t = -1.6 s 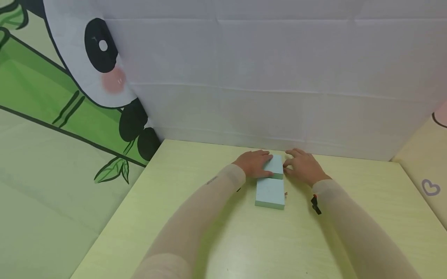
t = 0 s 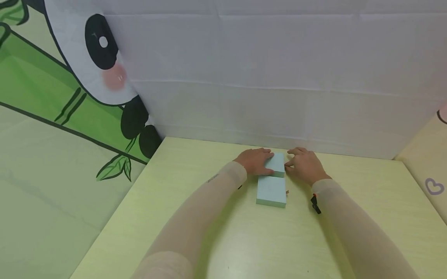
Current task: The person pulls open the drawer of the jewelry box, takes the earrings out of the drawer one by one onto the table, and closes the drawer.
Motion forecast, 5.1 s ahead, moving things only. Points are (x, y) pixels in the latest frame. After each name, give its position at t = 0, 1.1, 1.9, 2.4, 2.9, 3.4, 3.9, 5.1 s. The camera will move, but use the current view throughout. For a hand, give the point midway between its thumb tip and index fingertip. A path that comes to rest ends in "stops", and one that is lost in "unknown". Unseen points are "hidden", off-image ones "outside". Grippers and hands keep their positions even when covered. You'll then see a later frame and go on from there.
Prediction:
tan jewelry box drawer with black lining: hidden (286, 162) (288, 163) (291, 163) stops
right hand: (279, 167) (283, 165) (288, 166) (293, 167) (298, 168) (300, 168) (300, 166) (293, 159)

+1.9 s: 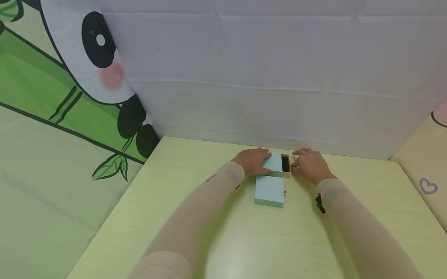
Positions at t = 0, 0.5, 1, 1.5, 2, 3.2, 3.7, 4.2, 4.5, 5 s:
right hand: (285, 168) (291, 169) (296, 171) (297, 171) (298, 169) (290, 162) (287, 164) (286, 168) stops

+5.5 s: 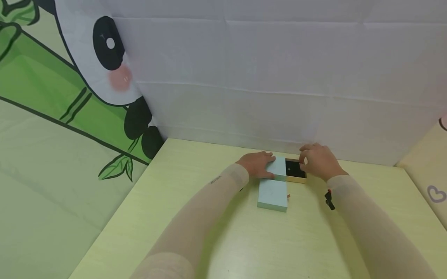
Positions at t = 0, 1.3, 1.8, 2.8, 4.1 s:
small stud earring: (300, 165) (320, 168) (322, 169) (323, 177) hidden
right hand: (294, 165) (316, 170) (319, 170) (320, 177) (284, 166)

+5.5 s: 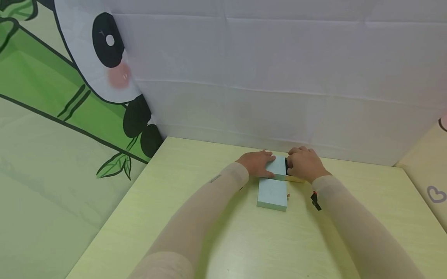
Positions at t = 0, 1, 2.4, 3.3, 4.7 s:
small stud earring: (288, 168) (309, 169) (326, 181) hidden hidden
right hand: (284, 170) (304, 172) (320, 183) (307, 174) (299, 173)

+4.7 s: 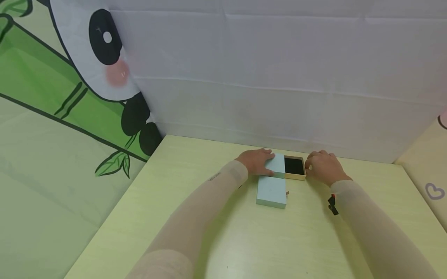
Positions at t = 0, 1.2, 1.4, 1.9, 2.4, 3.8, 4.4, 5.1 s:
tan jewelry box drawer with black lining: (295, 167) (291, 164) (291, 164) (287, 163) stops
right hand: (299, 172) (292, 167) (290, 167) (283, 166) (279, 165) (286, 171) (286, 193) (282, 192)

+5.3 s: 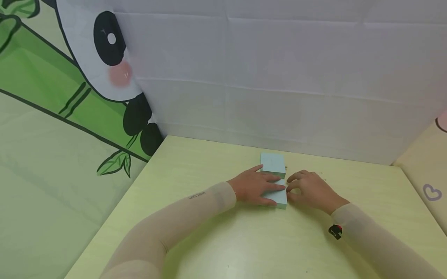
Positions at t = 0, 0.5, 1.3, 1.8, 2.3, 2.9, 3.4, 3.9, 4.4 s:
tan jewelry box drawer with black lining: (286, 194) (286, 193) (288, 194) (294, 196) stops
right hand: (280, 194) (280, 195) (286, 196) (297, 198) (304, 201) (306, 199) (298, 193) (290, 200) (289, 201)

